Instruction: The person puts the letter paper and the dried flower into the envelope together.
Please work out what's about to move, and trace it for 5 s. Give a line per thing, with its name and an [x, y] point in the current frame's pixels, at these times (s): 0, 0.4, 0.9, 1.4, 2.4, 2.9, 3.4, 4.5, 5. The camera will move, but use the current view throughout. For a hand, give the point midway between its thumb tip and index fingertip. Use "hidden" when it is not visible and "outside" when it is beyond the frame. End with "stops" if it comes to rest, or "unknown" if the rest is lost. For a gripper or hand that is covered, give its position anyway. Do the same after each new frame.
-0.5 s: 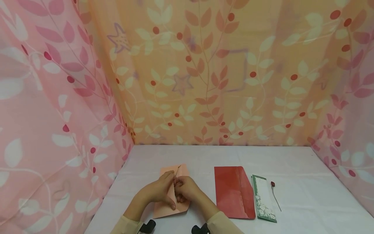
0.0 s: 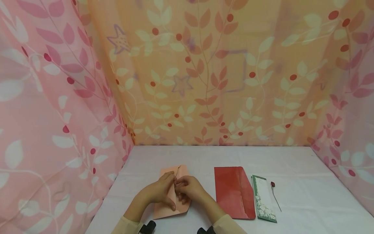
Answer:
left hand: [174, 198] [175, 199] [176, 199] [177, 196] [187, 196] [211, 198] [232, 200] [245, 203] [243, 205]
right hand: [174, 188] [179, 188] [185, 186] [196, 188] [228, 191] [242, 193] [246, 192] [247, 200] [247, 202]

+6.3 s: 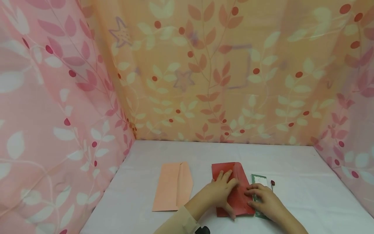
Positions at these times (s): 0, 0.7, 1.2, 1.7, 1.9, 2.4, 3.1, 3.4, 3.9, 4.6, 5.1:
green-bordered folded letter paper: [260, 180] [260, 180] [260, 180] [269, 201] [269, 201] [267, 199] [270, 200] [269, 201] [274, 199] [273, 193] [273, 190]
right hand: [245, 200] [243, 201] [263, 196] [266, 201] [266, 202] [268, 199] [267, 199] [267, 198] [269, 199] [270, 189] [270, 187]

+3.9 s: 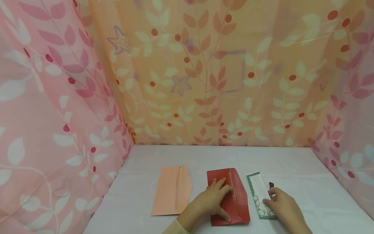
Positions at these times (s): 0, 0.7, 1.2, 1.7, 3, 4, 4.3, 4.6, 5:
green-bordered folded letter paper: [261, 195] [260, 189] [259, 186] [252, 188] [239, 191] [235, 194] [234, 195] stops
right hand: [267, 201] [268, 190] [267, 188] [260, 190] [249, 192] [244, 197] [241, 196] [242, 190] [239, 190]

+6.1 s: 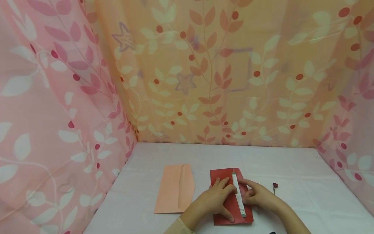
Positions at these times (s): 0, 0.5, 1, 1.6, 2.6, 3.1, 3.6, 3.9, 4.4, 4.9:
right hand: [240, 192] [238, 193] [236, 194] [235, 195] [264, 185] [276, 189] [275, 195] [274, 196] [276, 197] [277, 197]

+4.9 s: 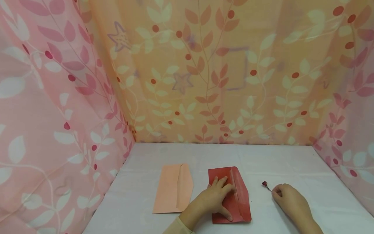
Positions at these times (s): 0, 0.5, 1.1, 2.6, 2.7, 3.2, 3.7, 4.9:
dried red flower with stem: [271, 190] [273, 185] [268, 184] [252, 177] [250, 176] [241, 178] [240, 180] [234, 184]
right hand: [275, 195] [276, 189] [269, 186] [251, 177] [250, 177] [242, 178] [239, 182] [234, 187]

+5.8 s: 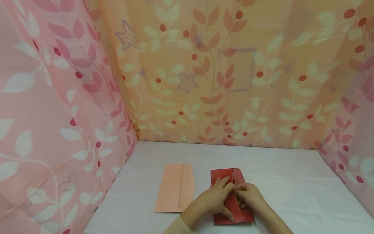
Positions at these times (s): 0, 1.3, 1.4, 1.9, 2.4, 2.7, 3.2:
right hand: [233, 192] [232, 193] [232, 193] [232, 188] [236, 187] stops

